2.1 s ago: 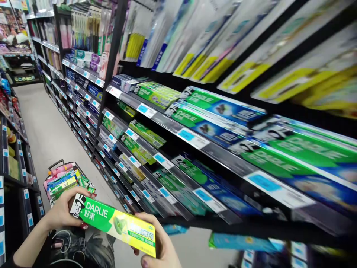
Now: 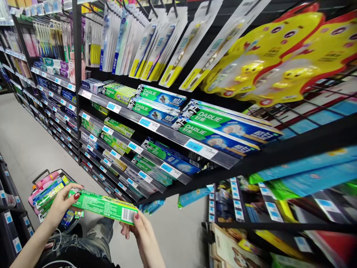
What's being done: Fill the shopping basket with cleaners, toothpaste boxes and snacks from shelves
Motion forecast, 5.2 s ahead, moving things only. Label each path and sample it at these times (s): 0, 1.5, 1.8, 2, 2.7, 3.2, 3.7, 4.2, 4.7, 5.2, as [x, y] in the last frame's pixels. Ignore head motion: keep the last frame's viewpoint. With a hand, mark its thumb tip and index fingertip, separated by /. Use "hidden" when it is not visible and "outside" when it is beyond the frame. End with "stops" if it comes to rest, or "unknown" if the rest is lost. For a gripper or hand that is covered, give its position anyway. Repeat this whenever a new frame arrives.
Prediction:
green and yellow Darlie toothpaste box: [104, 206] [105, 213] [106, 214] [106, 210] [109, 219] [107, 217] [104, 213] [104, 208] [104, 207] [106, 207]
left hand: [81, 192]/[82, 189] [81, 193]/[78, 212] [79, 193]/[80, 205] [76, 195]/[82, 194] [69, 211]/[80, 190] [68, 209]/[79, 190] [67, 204]/[78, 187] [68, 201]/[78, 186] [72, 198]/[80, 186] [74, 197]/[82, 186]
right hand: [134, 210]/[123, 213] [132, 210]/[126, 212] [132, 214]/[126, 209] [129, 225]/[130, 209] [130, 232]/[135, 219] [128, 229]/[131, 215] [124, 223]/[128, 209] [123, 219]/[126, 206] stops

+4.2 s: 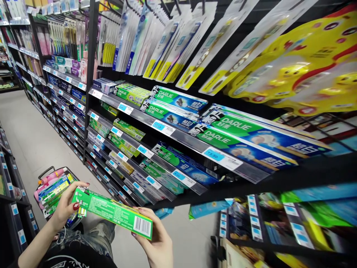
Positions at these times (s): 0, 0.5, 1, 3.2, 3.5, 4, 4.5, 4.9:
green and yellow Darlie toothpaste box: [113, 213] [113, 212] [115, 211] [112, 218] [114, 218] [105, 244] [106, 249] [116, 223]
left hand: [77, 201]/[86, 186] [81, 199]/[88, 187] [82, 198]/[90, 187] [103, 226]/[108, 209] [91, 208]/[96, 195] unknown
right hand: [133, 226]/[137, 212] [133, 225]/[137, 211] [135, 225]/[137, 210] [123, 221]/[121, 203] [128, 234]/[137, 222] [94, 265]/[106, 244] outside/[109, 249] [133, 243]/[141, 224]

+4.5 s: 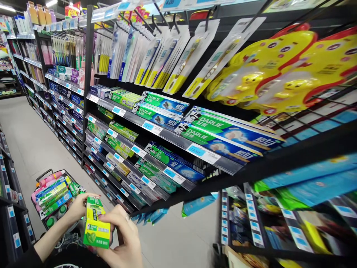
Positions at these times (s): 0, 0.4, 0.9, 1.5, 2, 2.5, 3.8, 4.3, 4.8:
green and yellow Darlie toothpaste box: [96, 221] [108, 210] [112, 206] [114, 205] [112, 204] [108, 205] [111, 207] [112, 204] [115, 212]
right hand: [88, 239]/[98, 220] [121, 222]/[128, 206] [132, 214]/[135, 200] [133, 214]/[136, 200] [135, 211]/[135, 212] [134, 204]/[136, 222] [143, 210]/[137, 219] [144, 219]/[136, 211] [144, 227]/[144, 208]

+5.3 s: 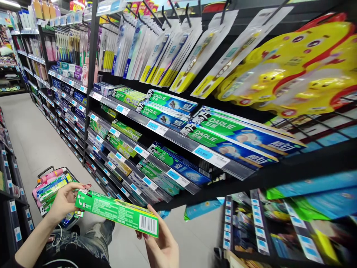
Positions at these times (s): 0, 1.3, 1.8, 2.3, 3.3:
green and yellow Darlie toothpaste box: [117, 214] [101, 214] [95, 200] [89, 200] [102, 205]
left hand: [86, 209]/[83, 189] [99, 220]/[101, 203] [91, 205]/[91, 180] [87, 183]/[84, 175] [63, 198]/[81, 184]
right hand: [145, 227]/[146, 207] [116, 203]/[108, 195] [113, 207]/[101, 209] [103, 209]/[89, 221] [126, 210]/[123, 197]

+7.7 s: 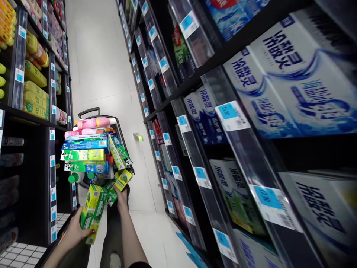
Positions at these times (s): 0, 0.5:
green and yellow toothpaste boxes: [119, 186] [122, 205]
right hand: [114, 185]/[118, 184] [120, 209]/[117, 200]

